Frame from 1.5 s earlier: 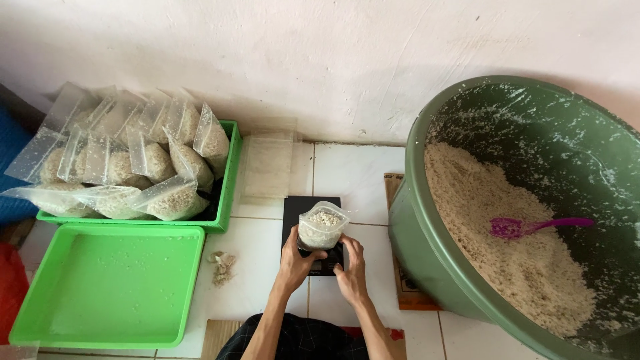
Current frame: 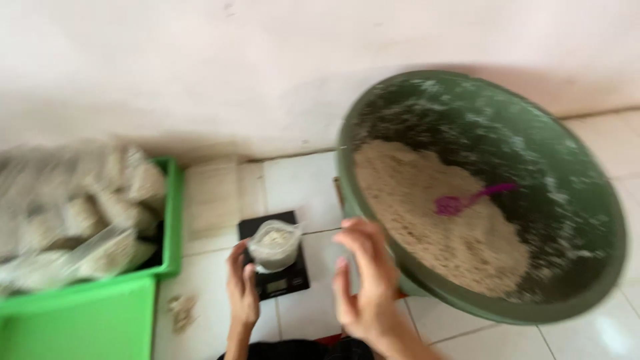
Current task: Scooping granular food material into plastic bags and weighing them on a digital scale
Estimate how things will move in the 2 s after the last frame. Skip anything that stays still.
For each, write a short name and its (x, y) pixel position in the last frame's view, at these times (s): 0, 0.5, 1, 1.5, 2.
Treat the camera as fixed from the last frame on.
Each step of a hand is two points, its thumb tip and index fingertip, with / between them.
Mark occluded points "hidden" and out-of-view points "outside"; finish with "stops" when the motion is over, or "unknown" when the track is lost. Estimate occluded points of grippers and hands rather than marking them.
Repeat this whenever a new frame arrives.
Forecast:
purple plastic scoop: (467, 201) (471, 213) (457, 181) (395, 163) (412, 187)
left hand: (251, 264)/(245, 243) (264, 261)/(246, 241) (271, 255)/(274, 248) (273, 256)/(276, 241) (282, 256)/(280, 242)
right hand: (339, 267)/(333, 239) (480, 208)/(486, 194) (456, 185)/(476, 190) (422, 173)/(419, 161) (434, 183)/(428, 191)

